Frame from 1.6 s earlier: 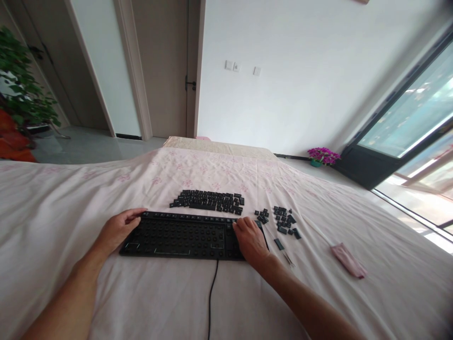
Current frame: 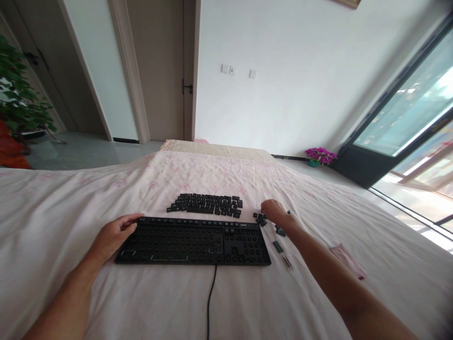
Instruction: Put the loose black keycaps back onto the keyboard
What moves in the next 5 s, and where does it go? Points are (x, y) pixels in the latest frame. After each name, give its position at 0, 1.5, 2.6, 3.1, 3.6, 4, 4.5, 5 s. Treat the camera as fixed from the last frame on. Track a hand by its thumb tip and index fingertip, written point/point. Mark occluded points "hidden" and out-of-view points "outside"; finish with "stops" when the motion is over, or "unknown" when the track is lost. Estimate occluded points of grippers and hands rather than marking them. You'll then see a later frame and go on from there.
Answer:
small black keycap: (264, 212) (236, 229) stops
small black keycap: (256, 215) (256, 215) (255, 215) (254, 214) (253, 213) (237, 228) (227, 233) (228, 234)
right hand: (265, 211)/(263, 212) (243, 237)/(237, 234) (259, 217)/(254, 216) (256, 213)/(255, 213) (256, 213)/(255, 216) (239, 225)/(236, 224) (229, 237)/(226, 235) (230, 238)/(227, 237)

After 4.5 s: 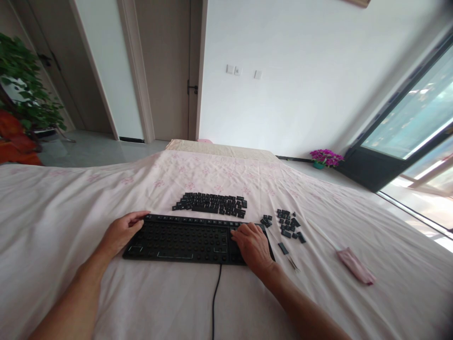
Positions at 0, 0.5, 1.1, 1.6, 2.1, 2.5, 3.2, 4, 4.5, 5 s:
small black keycap: (265, 217) (265, 217) (265, 217) (265, 217) (265, 217) (265, 217) (266, 213) (266, 212) (264, 210) (240, 233)
left hand: (145, 221)/(149, 213) (144, 221)/(149, 213) (144, 221)/(148, 213) (144, 221)/(148, 213) (144, 221)/(149, 213) (184, 251)/(186, 230) (147, 210)/(149, 208) (145, 216)/(148, 212) stops
right hand: (235, 236)/(231, 235) (235, 238)/(232, 237) (237, 239)/(232, 235) (238, 236)/(233, 233) (236, 239)/(231, 236) (242, 245)/(231, 238) (268, 213)/(264, 213) (270, 215)/(265, 216) (266, 212)/(263, 212) (243, 238)/(239, 235)

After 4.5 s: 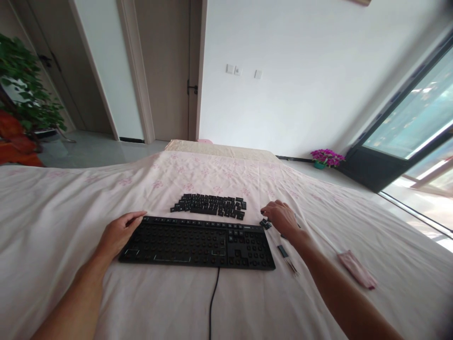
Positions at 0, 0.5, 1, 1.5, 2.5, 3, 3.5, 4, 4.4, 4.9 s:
small black keycap: (263, 212) (238, 236) stops
small black keycap: (269, 220) (269, 220) (269, 220) (269, 220) (269, 220) (270, 218) (269, 217) (245, 240) (242, 239) (241, 239)
right hand: (265, 214)/(262, 214) (241, 241)/(238, 238) (238, 240)/(235, 240) (239, 240)/(239, 245) (272, 215)/(268, 214) (271, 218)/(270, 218) (272, 217)/(269, 219) (247, 241)/(244, 241) (244, 242)/(238, 242) (245, 240)/(240, 241)

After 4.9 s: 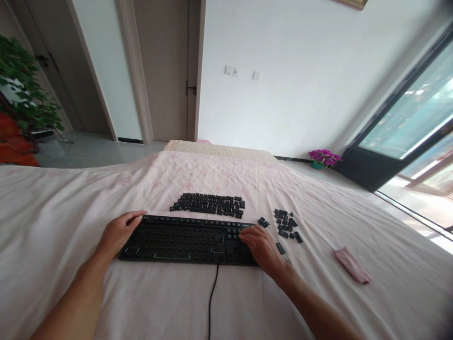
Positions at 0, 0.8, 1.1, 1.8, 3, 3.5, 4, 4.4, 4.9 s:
small black keycap: (263, 220) (263, 220) (263, 220) (263, 220) (260, 214) (259, 215) (238, 246) stops
right hand: (244, 237)/(239, 239) (244, 239)/(238, 240) (249, 245)/(237, 241) (268, 217)/(263, 216) (263, 215)/(259, 215) (260, 216)/(257, 214) (242, 250)/(236, 247) stops

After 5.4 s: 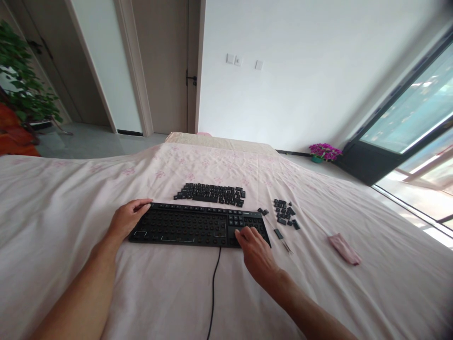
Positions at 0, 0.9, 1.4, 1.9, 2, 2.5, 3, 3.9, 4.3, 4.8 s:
small black keycap: (260, 210) (258, 207) (255, 206) (255, 207) (256, 205) (254, 205) (247, 203) (232, 239) stops
right hand: (246, 243)/(234, 233) (258, 208)/(256, 205) (259, 204)/(255, 204) (258, 204)/(256, 205) (259, 204)/(258, 204) (257, 206)/(254, 205) (249, 203)/(247, 201) (234, 242)/(229, 239) (233, 241)/(232, 246) (235, 244)/(229, 244)

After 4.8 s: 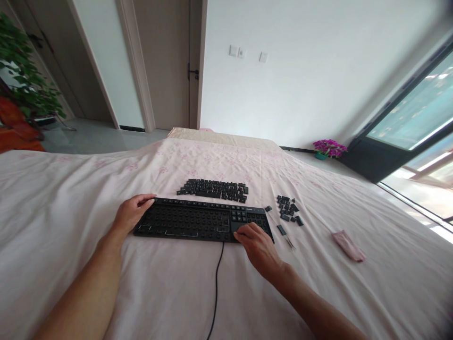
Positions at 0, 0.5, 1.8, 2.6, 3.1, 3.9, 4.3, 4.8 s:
right hand: (239, 239)/(232, 239) (239, 236)/(233, 233) (241, 237)/(234, 234) (245, 243)/(233, 242) (275, 205)/(270, 204) (269, 210)/(263, 209) stops

